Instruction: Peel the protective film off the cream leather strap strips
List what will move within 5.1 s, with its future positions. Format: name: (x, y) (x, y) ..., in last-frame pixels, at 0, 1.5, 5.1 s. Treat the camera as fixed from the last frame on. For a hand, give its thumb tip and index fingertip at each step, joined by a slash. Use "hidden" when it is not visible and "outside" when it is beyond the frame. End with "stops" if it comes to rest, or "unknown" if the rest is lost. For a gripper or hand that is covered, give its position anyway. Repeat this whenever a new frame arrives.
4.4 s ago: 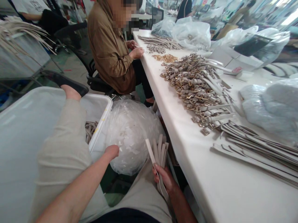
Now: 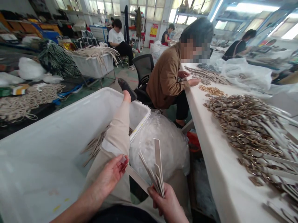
bundle of cream leather straps: (158, 177) (147, 173) (147, 176)
cream leather strap: (141, 181) (137, 182) (126, 186)
clear plastic film sleeve: (112, 149) (112, 160) (109, 165)
left hand: (122, 158)/(124, 156) (129, 171)/(131, 170) (138, 204)/(133, 208)
right hand: (147, 186)/(151, 195) (135, 180)/(140, 189) (129, 183)/(126, 181)

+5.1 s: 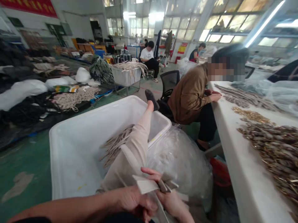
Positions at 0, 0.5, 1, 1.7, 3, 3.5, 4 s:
bundle of cream leather straps: (167, 187) (176, 181) (185, 176) (213, 180) hidden hidden outside
cream leather strap: (147, 189) (136, 179) (143, 176) (164, 187) (70, 102) (104, 137) hidden
clear plastic film sleeve: (134, 164) (135, 177) (143, 174) (164, 190) (66, 108) (102, 141) hidden
left hand: (158, 210)/(151, 212) (122, 150)/(125, 150) (147, 151)/(148, 147) (174, 171)/(174, 177) (67, 112)/(77, 109) (107, 135)/(107, 133) unknown

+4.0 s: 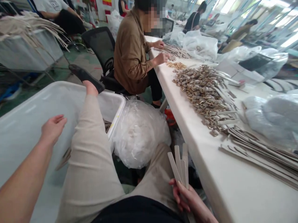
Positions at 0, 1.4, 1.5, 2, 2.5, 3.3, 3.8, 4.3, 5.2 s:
bundle of cream leather straps: (182, 173) (170, 162) (169, 162) (172, 162) (163, 162) (158, 150) (155, 155) (152, 163) (119, 174)
clear plastic film sleeve: hidden hidden hidden (138, 116) (126, 163) (97, 173) (76, 176) (38, 182) (73, 174)
right hand: (177, 179)/(168, 184) (167, 162)/(160, 168) (166, 162)/(159, 168) (170, 162)/(163, 167) (158, 166)/(151, 169) (155, 135)/(153, 136) (150, 143)/(149, 144) (149, 164)/(145, 172) (120, 181)/(117, 200)

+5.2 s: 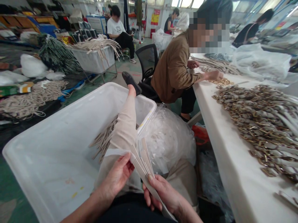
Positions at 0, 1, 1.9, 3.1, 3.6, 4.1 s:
bundle of cream leather straps: (148, 168) (156, 166) (147, 159) (176, 164) (173, 176) (196, 171)
clear plastic film sleeve: (116, 152) (111, 155) (119, 153) (127, 153) (130, 159) (123, 170)
cream leather strap: (142, 175) (135, 172) (131, 163) (144, 170) (137, 164) (122, 165)
left hand: (132, 154)/(130, 155) (123, 165)/(124, 164) (137, 170)/(138, 168) (139, 166)/(135, 165) (140, 163)/(143, 161) (125, 137)/(128, 133)
right hand: (149, 174)/(142, 190) (143, 180)/(150, 193) (142, 172)/(147, 181) (161, 171)/(157, 166) (159, 177)/(156, 178) (184, 184)/(175, 183)

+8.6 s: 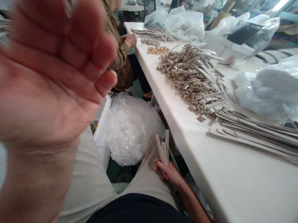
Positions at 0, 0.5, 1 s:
left hand: (89, 99)/(96, 99) (141, 154)/(138, 162) (140, 153)/(138, 157)

